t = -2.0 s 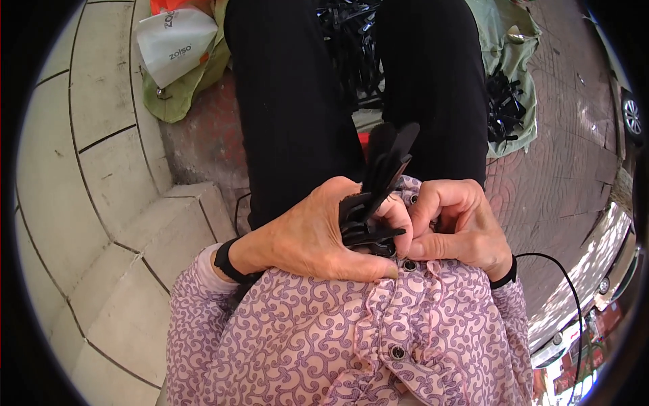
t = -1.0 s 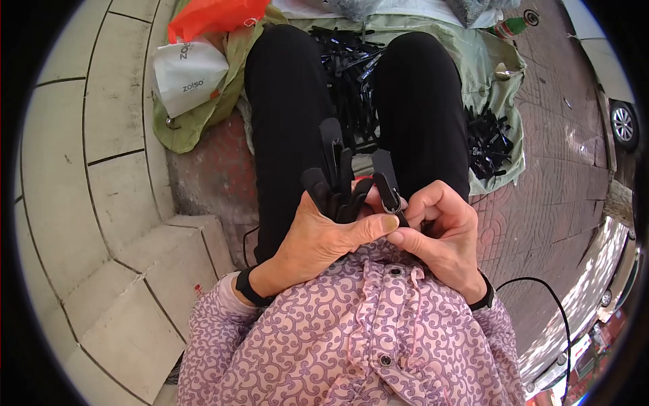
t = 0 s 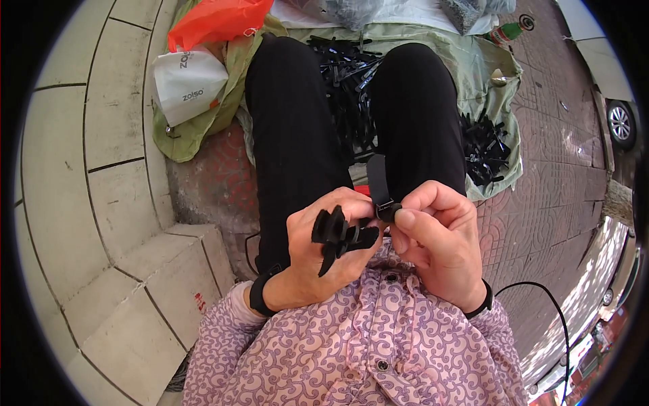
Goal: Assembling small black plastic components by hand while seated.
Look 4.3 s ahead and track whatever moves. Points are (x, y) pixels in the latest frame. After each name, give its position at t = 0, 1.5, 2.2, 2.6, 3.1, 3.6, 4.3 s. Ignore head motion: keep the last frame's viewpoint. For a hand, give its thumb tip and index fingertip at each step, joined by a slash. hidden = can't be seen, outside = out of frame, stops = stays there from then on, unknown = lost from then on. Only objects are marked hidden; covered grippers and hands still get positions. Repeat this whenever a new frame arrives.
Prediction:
bundle of black straps: (339, 236) (344, 245) (337, 214) (338, 201) (324, 195) (331, 169) (310, 164)
black strap with metal buckle: (384, 203) (380, 207) (387, 209) (392, 206) (490, 178) (459, 166) hidden
left hand: (381, 228)/(373, 213) (379, 234)/(374, 216) (385, 226)/(377, 231) (381, 215)/(380, 233) (369, 204)/(376, 217) (354, 178)/(364, 180) (337, 170)/(342, 183)
right hand: (405, 210)/(405, 212) (390, 211)/(391, 197) (405, 188)/(401, 197) (403, 187)/(406, 199) (511, 171)/(513, 187) (476, 169)/(475, 172) (393, 104)/(395, 101)

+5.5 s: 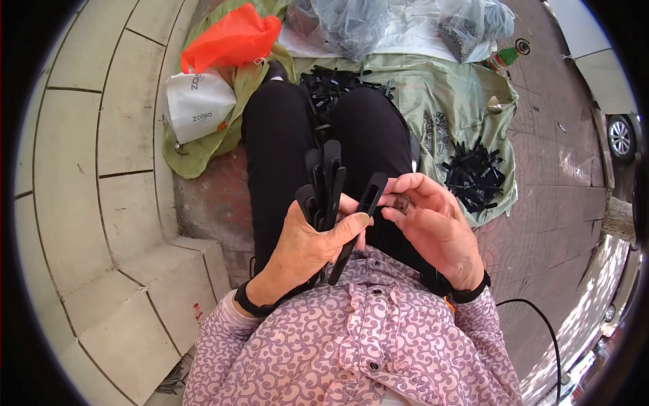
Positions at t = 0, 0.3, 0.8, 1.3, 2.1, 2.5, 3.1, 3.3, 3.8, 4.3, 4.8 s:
bundle of black straps: (322, 193) (303, 193) (307, 189) (295, 203) (292, 190) (294, 191) (294, 196) (300, 195) (305, 203) (297, 208) (293, 195)
black slotted strap: (359, 223) (343, 220) (347, 207) (372, 228) (369, 241) (371, 235) (374, 219) (373, 225) (369, 231) (367, 226) (359, 227)
small metal buckle: (402, 203) (396, 194) (395, 199) (369, 194) (342, 212) (345, 209) (346, 217) (348, 217) (351, 225) (351, 210) (343, 212)
left hand: (366, 216)/(365, 219) (347, 212)/(352, 212) (350, 204)/(349, 200) (345, 209)/(341, 202) (337, 200)/(340, 204) (341, 206)/(343, 200) (336, 205)/(343, 201) (341, 208)/(347, 205) (351, 229)/(346, 210) (347, 219)/(340, 200) (329, 210)/(336, 202)
right hand: (411, 205)/(398, 182) (397, 196)/(380, 181) (394, 201)/(376, 192) (362, 204)/(351, 186) (359, 233)/(357, 197) (369, 219)/(367, 210) (376, 208)/(368, 200) (374, 212)/(365, 208) (359, 210)/(358, 213) (368, 206)/(359, 205) (365, 220)/(355, 207)

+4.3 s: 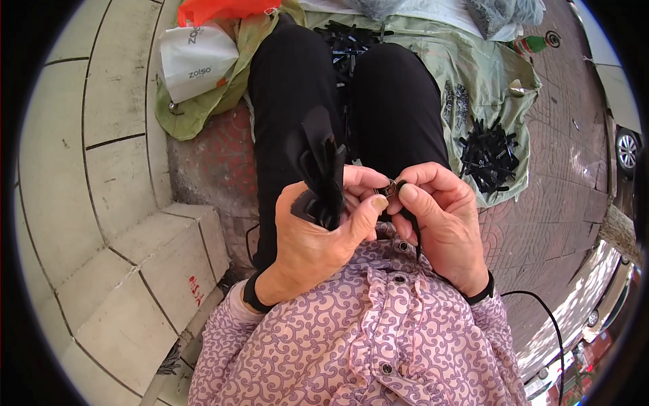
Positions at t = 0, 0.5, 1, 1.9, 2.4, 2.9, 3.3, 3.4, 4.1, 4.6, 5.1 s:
bundle of black straps: (322, 183) (317, 165) (323, 163) (323, 175) (331, 178) (326, 177) (321, 176) (325, 180) (348, 230) (341, 256) (336, 256)
black slotted strap: (409, 211) (398, 212) (400, 211) (401, 228) (396, 226) (393, 221) (401, 226) (406, 227) (397, 276) (399, 298) (400, 296)
small metal buckle: (390, 190) (380, 191) (386, 190) (385, 208) (385, 214) (379, 216) (379, 214) (382, 218) (378, 272) (380, 294) (383, 294)
left hand: (386, 202)/(378, 177) (363, 187)/(370, 178) (370, 190)/(379, 182) (373, 214)/(372, 198) (378, 219)/(375, 204) (373, 214)/(372, 208) (372, 208)/(368, 211) (374, 212)/(370, 215) (376, 261)/(360, 262) (370, 292)/(362, 284) (369, 288)/(361, 288)
right hand: (411, 186)/(399, 184) (406, 203)/(393, 186) (407, 199)/(396, 179) (402, 205)/(394, 193) (398, 213)/(392, 200) (378, 227)/(382, 207) (386, 225)/(391, 208) (382, 223)/(389, 206) (372, 282)/(385, 266) (376, 305)/(388, 293) (381, 302)/(391, 290)

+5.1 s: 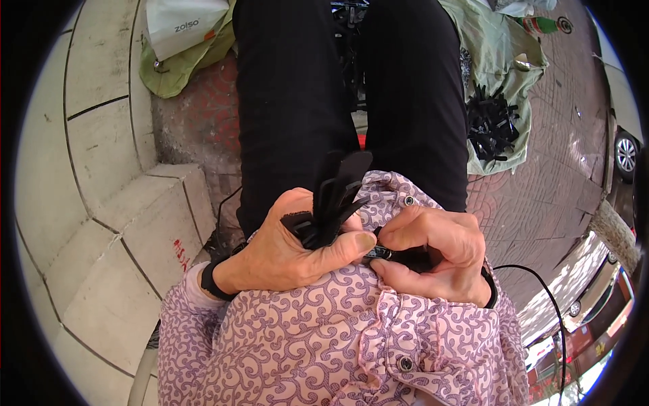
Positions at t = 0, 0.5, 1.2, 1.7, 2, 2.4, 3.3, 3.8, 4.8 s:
bundle of black straps: (330, 206) (331, 184) (351, 111) (354, 114) (363, 105) (388, 110) (409, 162) (382, 152) (343, 172)
black slotted strap: (404, 257) (401, 236) (412, 189) (414, 189) (425, 187) (429, 195) (431, 208) (430, 204) (425, 214)
small metal buckle: (384, 254) (394, 236) (405, 174) (414, 180) (428, 182) (433, 187) (428, 178) (422, 176) (414, 187)
left hand: (368, 245)/(358, 246) (370, 217)/(364, 222) (399, 146)/(386, 156) (403, 138)/(388, 160) (419, 134)/(399, 165) (427, 138)/(404, 165) (425, 169)/(408, 169) (417, 185)/(395, 176) (410, 212)/(393, 175)
right hand: (381, 263)/(394, 249) (387, 249)/(396, 228) (423, 186)/(418, 157) (413, 190)/(418, 170) (422, 196)/(434, 181) (423, 197)/(434, 181) (421, 186)/(425, 176) (426, 182)/(430, 174) (420, 196)/(425, 175)

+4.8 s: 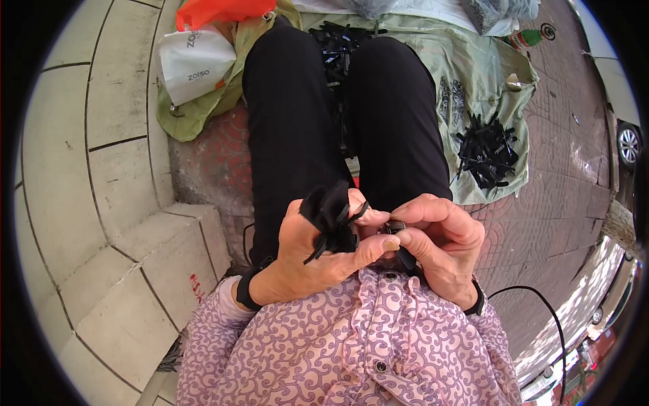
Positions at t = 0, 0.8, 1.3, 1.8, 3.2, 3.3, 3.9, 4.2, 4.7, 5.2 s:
bundle of black straps: (331, 218) (310, 208) (320, 185) (310, 189) (317, 187) (318, 186) (331, 212) (352, 238) (324, 219) (329, 251)
black slotted strap: (402, 250) (395, 234) (392, 228) (384, 227) (401, 230) (400, 229) (414, 233) (410, 240) (397, 235) (391, 238)
small metal buckle: (391, 227) (386, 210) (384, 204) (376, 194) (398, 220) (398, 218) (410, 219) (405, 218) (389, 217) (378, 220)
left hand: (390, 249)/(373, 218) (386, 228)/(370, 213) (379, 214)/(369, 200) (374, 205)/(362, 196) (394, 242)/(388, 213) (395, 241)/(388, 212) (407, 238)/(390, 217) (401, 234)/(390, 215) (394, 232)/(362, 221) (374, 237)/(373, 212)
right hand: (397, 234)/(399, 217) (392, 223)/(394, 207) (393, 212)/(390, 198) (394, 228)/(378, 199) (405, 227)/(404, 217) (406, 225)/(404, 215) (412, 222)/(412, 213) (409, 227)/(409, 218) (401, 224)/(398, 216) (389, 224)/(387, 227)

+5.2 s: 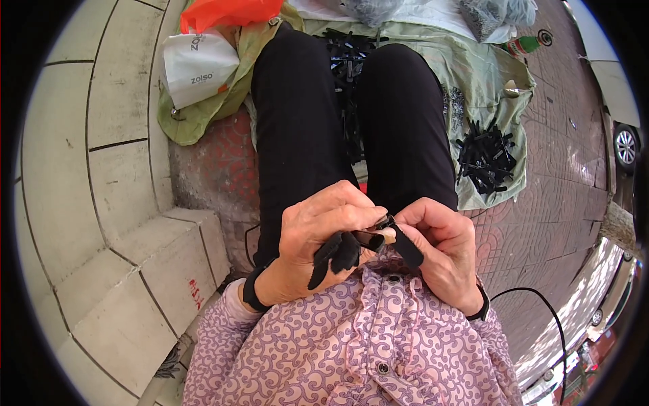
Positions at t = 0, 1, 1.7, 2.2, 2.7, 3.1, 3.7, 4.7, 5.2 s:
bundle of black straps: (340, 252) (313, 246) (324, 191) (355, 205) (345, 229) (358, 247) (333, 220) (360, 215) (364, 215)
black slotted strap: (401, 239) (393, 241) (373, 253) (368, 265) (380, 267) (375, 288) (383, 264) (391, 251) (397, 254)
small metal buckle: (387, 221) (385, 225) (387, 250) (386, 260) (388, 268) (380, 288) (392, 264) (395, 252) (400, 255)
left hand: (384, 238)/(383, 213) (381, 237)/(371, 223) (349, 196)/(380, 216) (394, 235)/(393, 238) (388, 283)/(388, 254) (378, 311)/(386, 288) (376, 282)/(386, 250) (387, 259)/(384, 251) (390, 256)/(385, 252)
right hand: (397, 225)/(396, 229) (394, 235)/(399, 239) (402, 250)/(404, 234) (401, 253)/(400, 234) (407, 257)/(406, 245) (406, 272)/(410, 261) (421, 258)/(424, 244) (405, 266)/(403, 259) (412, 256)/(419, 252)

